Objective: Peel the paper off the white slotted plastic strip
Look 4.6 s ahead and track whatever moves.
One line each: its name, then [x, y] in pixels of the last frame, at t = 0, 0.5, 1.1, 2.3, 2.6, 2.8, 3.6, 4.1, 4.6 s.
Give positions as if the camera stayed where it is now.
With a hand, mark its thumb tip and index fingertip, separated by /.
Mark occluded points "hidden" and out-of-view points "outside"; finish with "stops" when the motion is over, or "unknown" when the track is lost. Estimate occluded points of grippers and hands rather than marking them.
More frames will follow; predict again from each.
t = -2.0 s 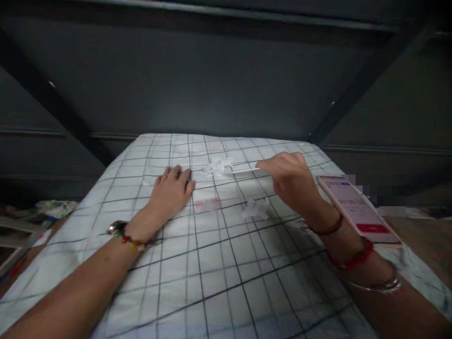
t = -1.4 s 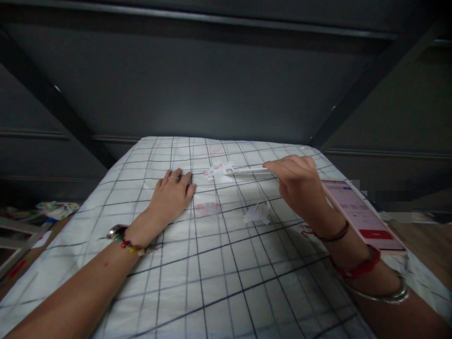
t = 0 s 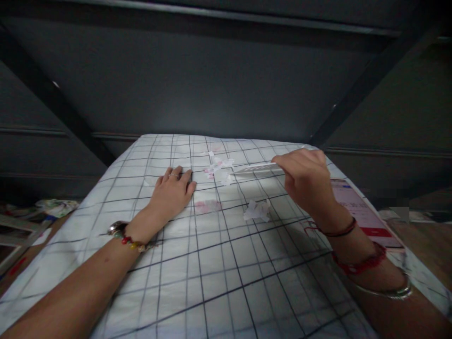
white slotted plastic strip: [258, 168] [261, 172] [259, 176] [261, 175] [266, 179] [265, 178] [259, 177] [265, 180] [252, 174]
small white paper scrap: [225, 178] [226, 181] [227, 183] [228, 184] [230, 190] [232, 191] [230, 189] [237, 195] hidden
left hand: [193, 183]/[191, 172] [193, 183]/[190, 171] [193, 183]/[190, 172] [192, 183]/[189, 172] [192, 183]/[189, 172] [192, 183]/[189, 172] [214, 193]/[221, 183] [217, 195]/[224, 184] [206, 182]/[211, 181]
right hand: [287, 167]/[268, 166] [289, 168]/[272, 168] [293, 172]/[271, 173] [296, 171]/[276, 171] [302, 174]/[283, 175] [301, 174]/[280, 175] [293, 174]/[273, 176] [302, 175]/[281, 181] [284, 174]/[263, 175]

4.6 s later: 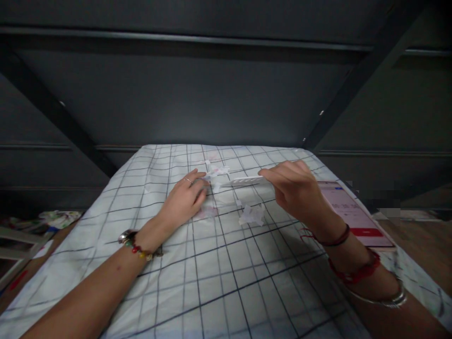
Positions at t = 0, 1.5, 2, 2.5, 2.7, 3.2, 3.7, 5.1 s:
white slotted plastic strip: [247, 181] [267, 183] [231, 187] [216, 152] [211, 155] [226, 156] [226, 164] [238, 172]
left hand: [204, 190]/[210, 188] [190, 190]/[189, 180] [188, 189]/[185, 179] stops
right hand: [277, 179]/[258, 181] [302, 166]/[284, 171] [259, 181]/[242, 187] [235, 145]/[224, 146] [230, 150]/[217, 151] [250, 149]/[234, 147] [247, 167]/[239, 168] [273, 167]/[252, 169]

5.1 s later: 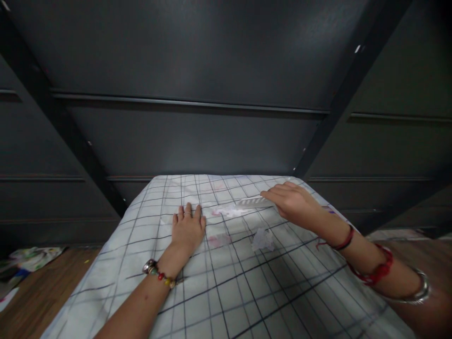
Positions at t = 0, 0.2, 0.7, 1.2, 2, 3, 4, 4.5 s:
white slotted plastic strip: [251, 202] [256, 198] [258, 203] [265, 208] [266, 209] [266, 203] [259, 206] [262, 205]
left hand: [203, 217]/[198, 206] [203, 217]/[199, 206] [202, 217]/[199, 206] [217, 219]/[224, 210] [228, 225]/[228, 216] [208, 215]/[201, 206] [206, 216]/[200, 206] [209, 214]/[209, 206]
right hand: [280, 197]/[262, 199] [281, 194]/[263, 192] [288, 199]/[269, 201] [296, 204]/[276, 207] [299, 205]/[278, 208] [291, 200]/[273, 200] [285, 201]/[268, 206] [291, 200]/[273, 203]

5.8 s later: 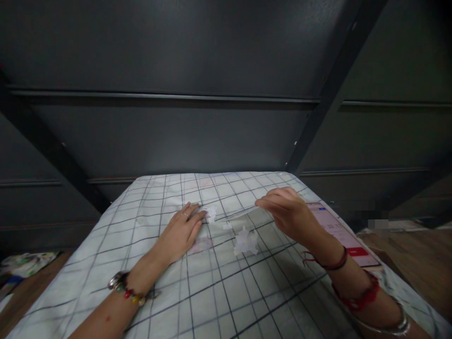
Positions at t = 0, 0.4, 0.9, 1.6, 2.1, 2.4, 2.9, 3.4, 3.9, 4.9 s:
white slotted plastic strip: [243, 211] [248, 209] [236, 212] [239, 209] [235, 208] [234, 211] [233, 213] [235, 213] [247, 208] [245, 210]
left hand: [201, 222]/[206, 215] [200, 222]/[204, 214] [196, 217]/[197, 208] [199, 222]/[201, 212] [199, 222]/[200, 213] [200, 222]/[201, 213] [199, 222]/[200, 213] [199, 222]/[201, 213] [202, 228]/[210, 218] [203, 227]/[207, 218]
right hand: [276, 206]/[256, 210] [280, 204]/[261, 207] [269, 209]/[250, 209] [272, 207]/[253, 208] [267, 207]/[250, 208] [267, 208]/[249, 210] [265, 210]/[246, 212] [266, 211]/[248, 215] [283, 207]/[262, 207] [280, 207]/[260, 209]

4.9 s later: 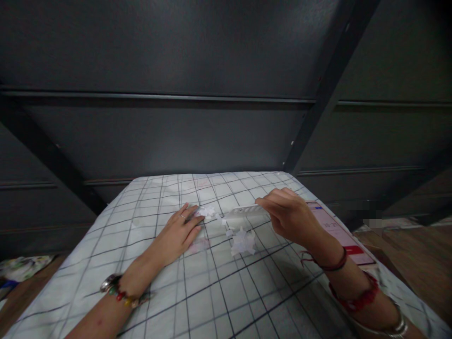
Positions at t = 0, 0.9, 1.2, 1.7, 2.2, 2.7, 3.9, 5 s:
left hand: [200, 228]/[204, 219] [204, 234]/[212, 226] [200, 229]/[206, 222] [198, 226]/[203, 215] [197, 224]/[200, 213] [197, 225]/[199, 214] [184, 217]/[186, 210] [185, 219]/[186, 211]
right hand: [275, 208]/[257, 209] [268, 208]/[248, 209] [271, 207]/[252, 208] [271, 205]/[252, 206] [280, 205]/[263, 210] [277, 209]/[257, 211] [269, 208]/[251, 205] [265, 208]/[247, 209]

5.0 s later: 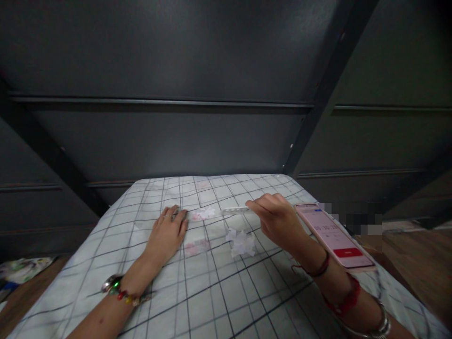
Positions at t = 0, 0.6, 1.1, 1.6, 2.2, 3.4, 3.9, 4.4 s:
white slotted plastic strip: [236, 210] [235, 219] [230, 228] [228, 222] [221, 221] [210, 223] [210, 225] [217, 225]
right hand: [265, 210]/[247, 210] [267, 214]/[249, 218] [261, 217]/[245, 224] [257, 215]/[238, 220] [250, 214]/[234, 219] [228, 222]/[221, 223] [234, 219]/[223, 224] [248, 218]/[229, 223]

